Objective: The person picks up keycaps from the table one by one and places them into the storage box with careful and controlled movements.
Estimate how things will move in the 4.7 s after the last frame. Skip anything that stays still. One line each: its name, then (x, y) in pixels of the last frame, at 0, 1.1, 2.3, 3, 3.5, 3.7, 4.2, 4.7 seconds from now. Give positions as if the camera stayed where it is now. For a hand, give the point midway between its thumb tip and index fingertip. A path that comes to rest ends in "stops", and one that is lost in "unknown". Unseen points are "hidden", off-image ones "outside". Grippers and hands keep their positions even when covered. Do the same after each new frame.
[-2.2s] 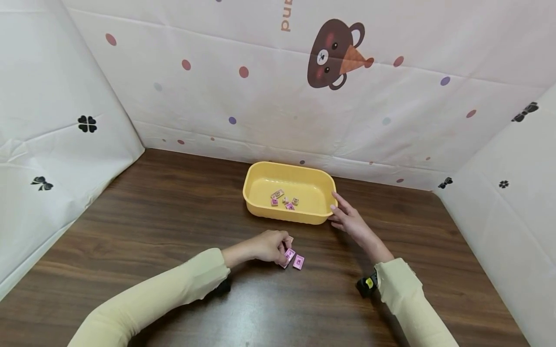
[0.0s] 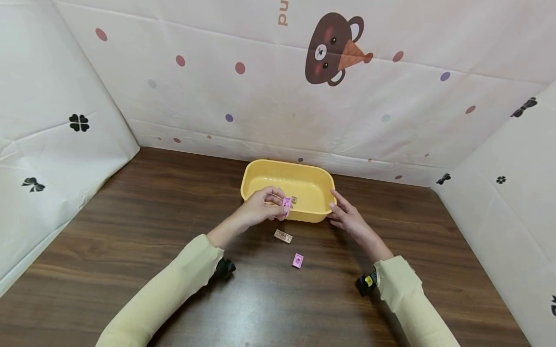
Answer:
long pink keycap: (287, 205) (284, 184) (282, 194) (280, 202) stops
left hand: (288, 206) (286, 183) (284, 196) (281, 190) (286, 188) (287, 190) (291, 197) (293, 208)

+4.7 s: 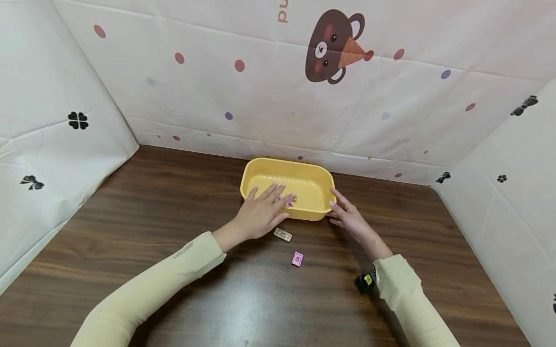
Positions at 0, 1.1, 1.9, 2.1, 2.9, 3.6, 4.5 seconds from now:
left hand: (293, 206) (295, 231) (293, 231) (292, 231) (285, 233) (283, 240) (279, 235)

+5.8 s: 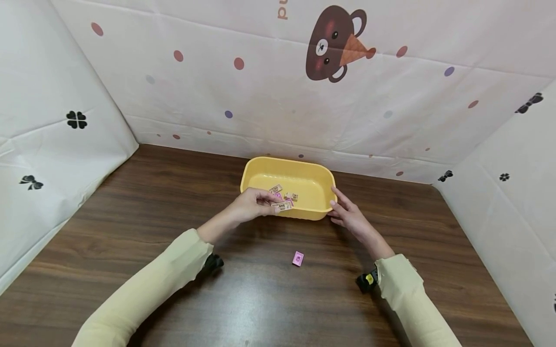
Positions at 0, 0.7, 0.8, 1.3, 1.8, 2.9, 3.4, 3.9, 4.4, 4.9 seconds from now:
long beige keycap: (282, 206) (281, 188) (281, 188) (280, 186) (280, 190) (284, 197) hidden hidden hidden hidden
left hand: (281, 208) (281, 189) (281, 188) (282, 186) (281, 188) (286, 189) (291, 187) (292, 190) (296, 197) (296, 204)

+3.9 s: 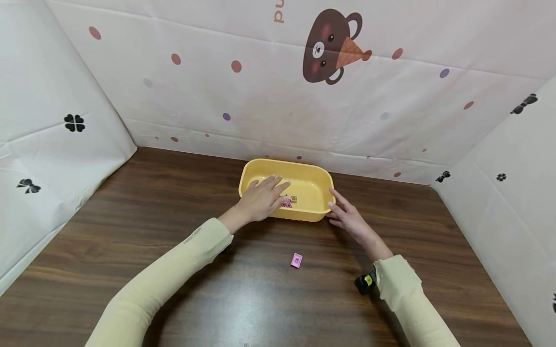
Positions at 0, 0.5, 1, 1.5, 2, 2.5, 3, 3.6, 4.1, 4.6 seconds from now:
left hand: (290, 191) (294, 198) (295, 205) (294, 212) (297, 222) unknown

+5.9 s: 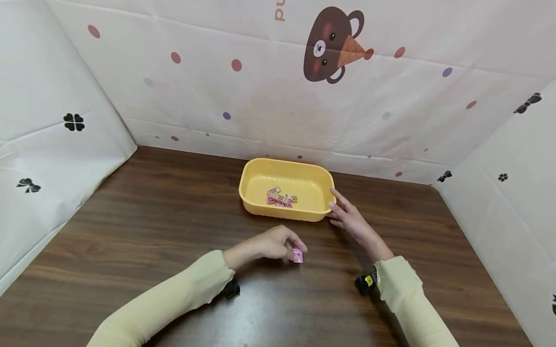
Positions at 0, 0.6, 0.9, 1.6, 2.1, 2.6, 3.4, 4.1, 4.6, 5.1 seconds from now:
small pink keycap: (298, 255) (288, 222) (287, 219) (286, 212) (285, 207) (284, 201) (281, 189) (283, 187) (284, 187) (283, 191)
left hand: (303, 259) (294, 223) (292, 220) (290, 212) (291, 207) (288, 201) (287, 188) (289, 185) (290, 186) (288, 191)

